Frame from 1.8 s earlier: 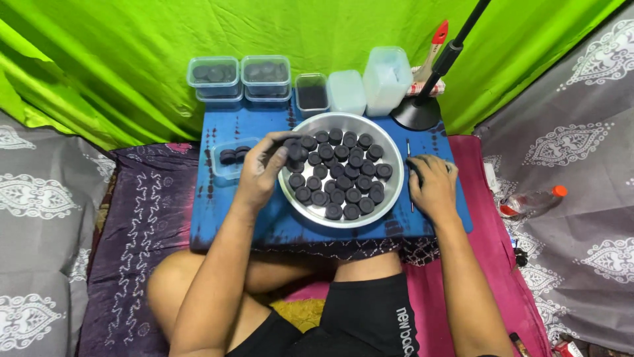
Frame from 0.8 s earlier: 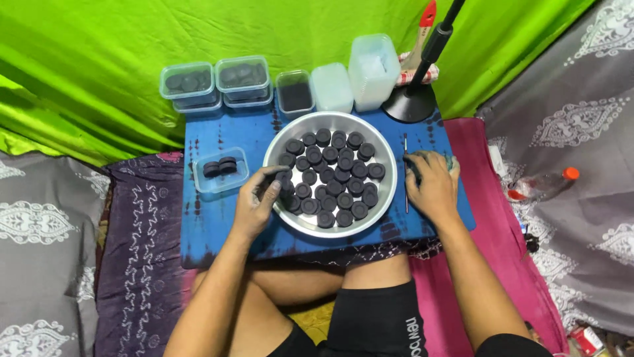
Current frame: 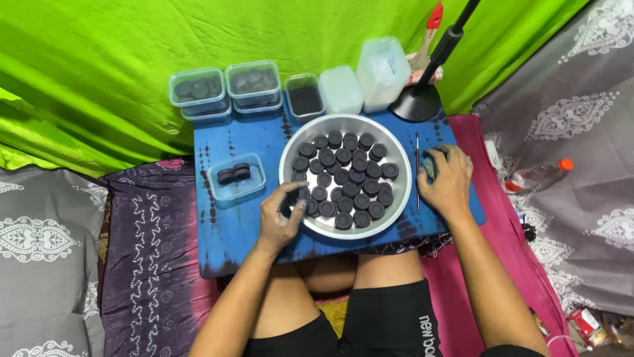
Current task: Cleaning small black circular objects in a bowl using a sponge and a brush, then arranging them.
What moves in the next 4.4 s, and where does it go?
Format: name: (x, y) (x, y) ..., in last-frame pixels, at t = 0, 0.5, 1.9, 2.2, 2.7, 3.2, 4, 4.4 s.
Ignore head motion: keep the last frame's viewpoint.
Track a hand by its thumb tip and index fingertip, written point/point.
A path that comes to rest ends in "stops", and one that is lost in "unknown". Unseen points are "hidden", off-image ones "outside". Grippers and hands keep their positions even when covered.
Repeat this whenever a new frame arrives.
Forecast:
green-bristled brush with gold handle: (430, 167) (430, 167) (441, 166) (447, 166) (421, 176) (376, 183) (376, 197) (371, 215)
small black disc: (301, 195) (303, 172) (323, 182) (326, 177) (318, 177) (348, 188) (349, 198) (346, 203)
left hand: (304, 199)/(306, 183) (306, 177)/(305, 166) (333, 185)/(331, 169) (336, 181)/(334, 164) (326, 181)/(326, 167) (354, 197)/(348, 177) (355, 207)/(352, 188) (356, 211)/(352, 192)
right hand: (422, 171)/(429, 153) (423, 171)/(431, 148) (429, 166)/(445, 149) (439, 166)/(449, 155) (428, 184)/(419, 137) (371, 188)/(375, 171) (366, 205)/(370, 195) (366, 224)/(369, 213)

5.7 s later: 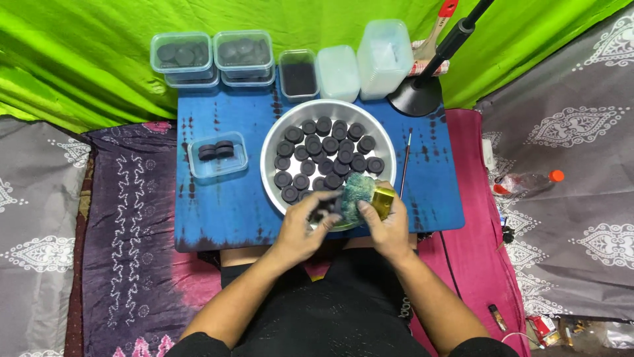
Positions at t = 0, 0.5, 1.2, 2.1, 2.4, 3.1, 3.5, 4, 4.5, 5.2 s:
green-bristled brush with gold handle: (367, 198) (353, 209) (365, 198) (354, 206) (351, 206) (359, 209) (358, 208) (361, 215) (353, 206) (347, 213)
small black disc: (333, 206) (327, 201) (333, 202) (322, 213) (323, 211) (331, 210) (332, 206) (333, 214) (326, 207) (323, 203)
left hand: (342, 218)/(340, 195) (338, 210)/(336, 187) (338, 212)/(337, 192) (329, 223)/(327, 203) (327, 223)/(327, 203) (339, 221)/(337, 201) (337, 216)/(334, 196) (341, 223)/(340, 204) (329, 217)/(327, 197) (330, 212)/(330, 195)
right hand: (359, 202)/(364, 198) (348, 214)/(353, 207) (359, 200)/(362, 195) (346, 209)/(352, 203) (342, 210)/(350, 205) (353, 211)/(361, 210) (351, 212)/(358, 210) (352, 217)/(357, 211) (344, 211)/(350, 204) (339, 223)/(346, 218)

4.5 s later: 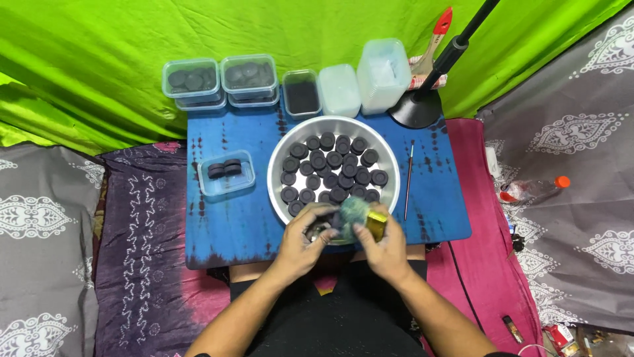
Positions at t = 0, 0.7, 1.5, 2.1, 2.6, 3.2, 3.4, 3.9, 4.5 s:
green-bristled brush with gold handle: (362, 217) (355, 225) (365, 223) (371, 219) (360, 229) (356, 234) (372, 223) (367, 228) (360, 237)
left hand: (338, 229)/(336, 210) (339, 224)/(338, 208) (344, 230)/(343, 212) (348, 235)/(345, 214) (341, 223)/(343, 207) (341, 221)/(341, 205) (350, 232)/(348, 214) (349, 240)/(347, 219) (346, 235)/(342, 215)
right hand: (352, 222)/(358, 215) (348, 235)/(355, 230) (356, 230)/(365, 224) (361, 221)/(368, 217) (348, 236)/(357, 229) (349, 242)/(359, 237) (366, 226)/(375, 221) (363, 230)/(369, 226) (355, 239)/(363, 233)

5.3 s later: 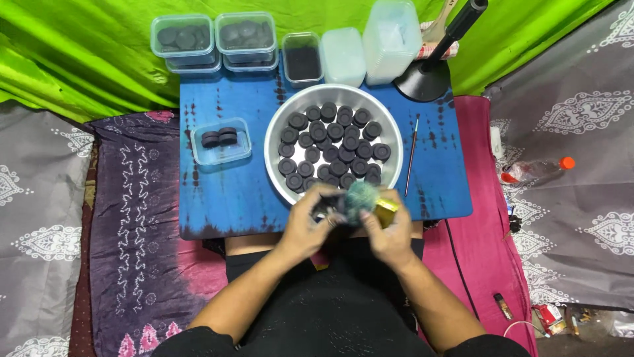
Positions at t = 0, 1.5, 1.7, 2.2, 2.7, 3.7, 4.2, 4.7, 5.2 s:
green-bristled brush with gold handle: (369, 203) (381, 202) (359, 219) (378, 205) (362, 206) (371, 193) (353, 198) (361, 121) (361, 106)
small black disc: (338, 203) (345, 213) (338, 200) (347, 209) (335, 197) (342, 196) (329, 181) (327, 109) (331, 110)
left hand: (349, 215)/(342, 192) (356, 226)/(350, 200) (347, 210)/(340, 187) (353, 220)/(349, 196) (344, 208)/(339, 185) (351, 208)/(345, 187) (340, 190)/(335, 172) (339, 116)/(334, 96) (339, 120)/(331, 99)
right hand: (363, 206)/(370, 201) (372, 207)/(378, 200) (347, 224)/(355, 216) (369, 207)/(377, 203) (355, 211)/(361, 206) (364, 195)/(371, 190) (345, 205)/(353, 200) (350, 129)/(362, 121) (355, 111)/(363, 104)

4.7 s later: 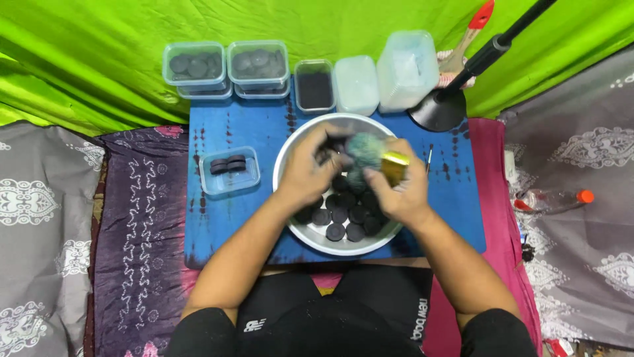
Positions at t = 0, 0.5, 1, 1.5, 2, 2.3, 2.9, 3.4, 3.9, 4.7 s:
green-bristled brush with gold handle: (376, 159) (376, 139) (379, 135) (374, 137) (364, 145) (362, 148) (362, 145) (370, 139) (374, 138) (368, 144)
small black disc: (342, 147) (345, 142) (348, 140) (344, 135) (340, 131) (340, 131) (340, 132) (342, 135) (345, 140) (341, 134)
left hand: (355, 155)/(349, 132) (353, 154)/(345, 130) (353, 148)/(345, 132) (350, 146)/(344, 127) (345, 138)/(340, 124) (345, 138)/(341, 123) (345, 141)/(340, 126) (349, 146)/(342, 127) (350, 151)/(346, 132) (350, 143)/(347, 123)
right hand: (365, 166)/(378, 158) (370, 144)/(378, 136) (371, 140)/(379, 136) (365, 145)/(372, 138) (355, 155)/(365, 147) (350, 160)/(360, 149) (351, 155)/(361, 143) (357, 146)/(363, 139) (363, 144)/(367, 137) (359, 152)/(367, 143)

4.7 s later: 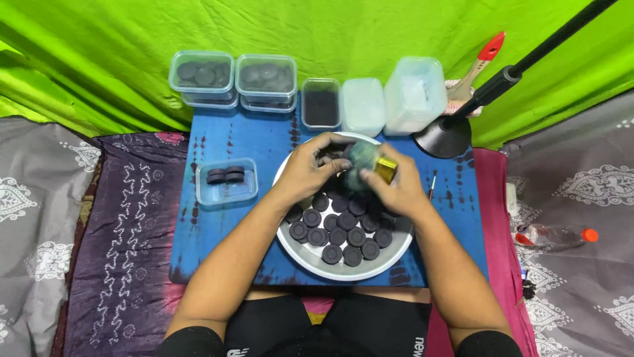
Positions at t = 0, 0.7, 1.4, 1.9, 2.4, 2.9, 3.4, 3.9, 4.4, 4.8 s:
green-bristled brush with gold handle: (371, 165) (366, 169) (373, 168) (361, 175) (379, 156) (383, 156) (377, 159) (372, 161) (391, 154) (374, 160)
right hand: (361, 172)/(369, 163) (354, 177)/(368, 171) (363, 176)/(376, 171) (354, 181)/(366, 175) (369, 159)/(377, 158) (372, 159)/(378, 156) (368, 164)/(372, 161) (365, 168)/(369, 162) (381, 156)/(387, 155) (366, 169)/(373, 162)

